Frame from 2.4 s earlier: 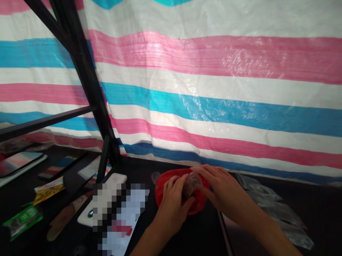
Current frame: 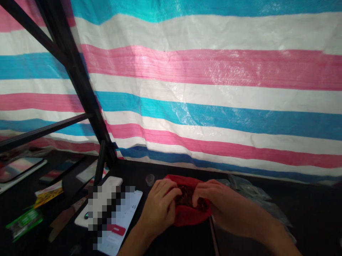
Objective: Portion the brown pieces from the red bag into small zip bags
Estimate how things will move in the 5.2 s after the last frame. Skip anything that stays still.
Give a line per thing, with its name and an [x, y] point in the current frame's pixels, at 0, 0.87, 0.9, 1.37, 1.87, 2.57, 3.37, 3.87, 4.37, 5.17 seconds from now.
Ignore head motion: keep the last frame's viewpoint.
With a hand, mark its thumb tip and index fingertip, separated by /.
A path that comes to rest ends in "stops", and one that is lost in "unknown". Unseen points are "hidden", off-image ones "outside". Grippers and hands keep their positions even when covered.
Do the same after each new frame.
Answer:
red plastic bag of brown pieces: [188, 201] [188, 196] [188, 197] [181, 216] [179, 214] [183, 213] [177, 215] stops
small clear zip bag: hidden hidden hidden [220, 188] [220, 188] [220, 186] [169, 211] [165, 217] [159, 213] [163, 203]
small clear plastic scoop cup: [150, 180] [150, 180] [150, 180] [150, 180] [150, 180] [150, 180] [150, 180] [154, 166] [163, 177] [180, 196]
left hand: [168, 196]/[181, 193] [167, 207]/[180, 180] [167, 208]/[180, 180] [158, 235]/[168, 190] [159, 218]/[162, 185] [179, 228]/[194, 222] [168, 203]/[172, 193] [165, 212]/[171, 196] [156, 207]/[164, 196] [165, 203]/[163, 187]
right hand: [214, 205]/[198, 212] [218, 214]/[193, 185] [218, 215]/[193, 184] [208, 236]/[188, 200] [201, 222]/[178, 195] [225, 185]/[215, 177] [165, 175]/[162, 171] [153, 173]/[149, 168] [196, 203]/[191, 207] [183, 204]/[178, 198]

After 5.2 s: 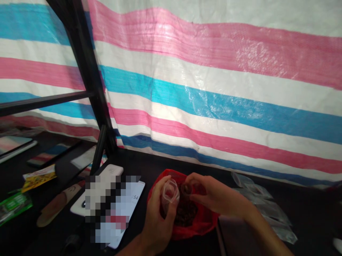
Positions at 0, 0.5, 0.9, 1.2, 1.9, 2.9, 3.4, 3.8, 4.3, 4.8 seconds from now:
small clear zip bag: [170, 195] [177, 203] [176, 201] [166, 189] [155, 213] [165, 210] [162, 210] [166, 214] [164, 213] [162, 213]
small clear plastic scoop cup: [186, 189] [187, 194] [186, 196] [190, 188] hidden [186, 201] [185, 202] [185, 206] [187, 204] [183, 208]
left hand: [172, 195]/[169, 179] [185, 206]/[181, 185] [185, 208]/[182, 185] [170, 188]/[169, 176] [169, 206]/[160, 202] [174, 199]/[166, 194] [179, 204]/[165, 196] [178, 205]/[170, 199] [179, 207]/[168, 197] [179, 207]/[166, 197]
right hand: [191, 197]/[186, 191] [194, 199]/[177, 191] [193, 198]/[176, 193] [195, 190]/[183, 187] [185, 211]/[177, 201] [188, 213]/[184, 206] [193, 214]/[188, 206] [189, 216]/[183, 207] [198, 215]/[193, 208] [191, 216]/[184, 207]

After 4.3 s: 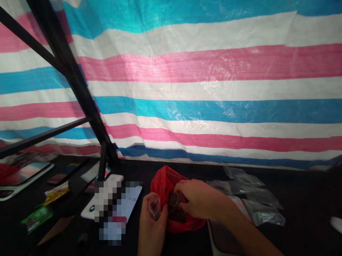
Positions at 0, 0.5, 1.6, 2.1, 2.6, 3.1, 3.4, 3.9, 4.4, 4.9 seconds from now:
red plastic bag of brown pieces: [175, 201] [175, 201] [175, 201] [175, 201] [175, 201] [175, 201] [175, 201] [175, 201] [167, 206] [166, 205]
small clear zip bag: [154, 208] [152, 208] [166, 192] [156, 192] [151, 208] [160, 191] [163, 192] [158, 186] [142, 204] [143, 224]
small clear plastic scoop cup: [174, 198] [172, 202] [169, 185] [171, 184] [173, 183] [175, 182] [167, 186] [172, 190] [166, 193] [171, 182]
left hand: [166, 201]/[159, 196] [165, 201]/[157, 195] [176, 187]/[174, 181] [162, 186]/[161, 185] [156, 201]/[156, 192] [167, 184]/[163, 182] [172, 190]/[167, 182] [163, 179]/[160, 179] [151, 193]/[141, 187] [150, 213]/[151, 209]
right hand: [183, 206]/[180, 201] [178, 208]/[173, 202] [178, 185]/[161, 181] [182, 198]/[179, 200] [174, 215]/[169, 208] [181, 187]/[172, 183] [173, 189]/[160, 184] [182, 191]/[167, 193] [169, 192]/[165, 190] [181, 195]/[176, 196]

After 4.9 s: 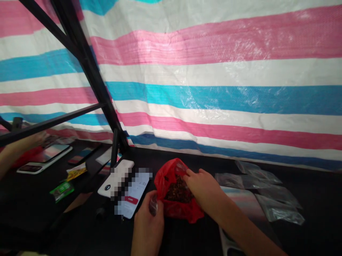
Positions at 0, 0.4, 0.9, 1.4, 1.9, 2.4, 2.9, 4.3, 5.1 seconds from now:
small clear zip bag: [153, 206] [161, 207] [149, 195] [175, 177] [163, 177] [152, 207] [171, 174] [238, 206] [202, 191]
small clear plastic scoop cup: [181, 171] [180, 183] [182, 183] [190, 172] [191, 164] [187, 192] [185, 180] hidden [185, 189]
left hand: [160, 197]/[160, 193] [164, 186]/[165, 184] [160, 183]/[154, 179] [189, 175]/[182, 162] [178, 175]/[174, 168] [167, 201]/[160, 190] [182, 176]/[175, 158] [187, 193]/[195, 196] [165, 172]/[171, 177]
right hand: [191, 184]/[186, 184] [188, 193]/[179, 183] [183, 188]/[176, 185] [191, 175]/[182, 175] [190, 168]/[182, 163] [192, 195]/[183, 195] [181, 180]/[180, 184] [250, 187]/[250, 189] [211, 198]/[205, 182]

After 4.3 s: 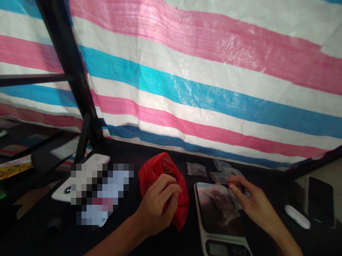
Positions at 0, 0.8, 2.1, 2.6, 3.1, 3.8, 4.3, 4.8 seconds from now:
small clear zip bag: [223, 203] [195, 191] [213, 209] [213, 209] [213, 209] [173, 179] [204, 188] [222, 204]
left hand: [175, 192]/[183, 195] [153, 170]/[159, 175] [152, 169]/[157, 175] [152, 176]/[158, 184] [155, 182]/[159, 190] [150, 176]/[155, 184] [148, 175]/[152, 183] [156, 183]/[160, 190]
right hand: [229, 184]/[227, 185] [196, 195]/[191, 180] unknown

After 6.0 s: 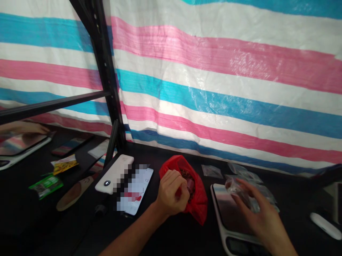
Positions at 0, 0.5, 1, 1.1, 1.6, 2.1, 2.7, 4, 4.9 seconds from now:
small clear zip bag: [240, 193] [195, 177] [235, 200] [234, 203] [236, 208] [236, 208] [222, 184] [189, 178] [194, 181]
left hand: [182, 182]/[186, 190] [175, 172]/[178, 181] [174, 170]/[177, 179] [174, 171]/[178, 179] [177, 174]/[181, 182] [177, 174]/[180, 182] [187, 180]/[190, 182] [184, 169]/[186, 173] [192, 176]/[192, 180]
right hand: [235, 192]/[235, 181] [197, 178]/[187, 168] [229, 199]/[226, 184] [236, 208]/[233, 188] [277, 204]/[266, 199] [252, 204]/[246, 194] [220, 184]/[221, 178] [195, 172]/[196, 181] [191, 178]/[190, 176]

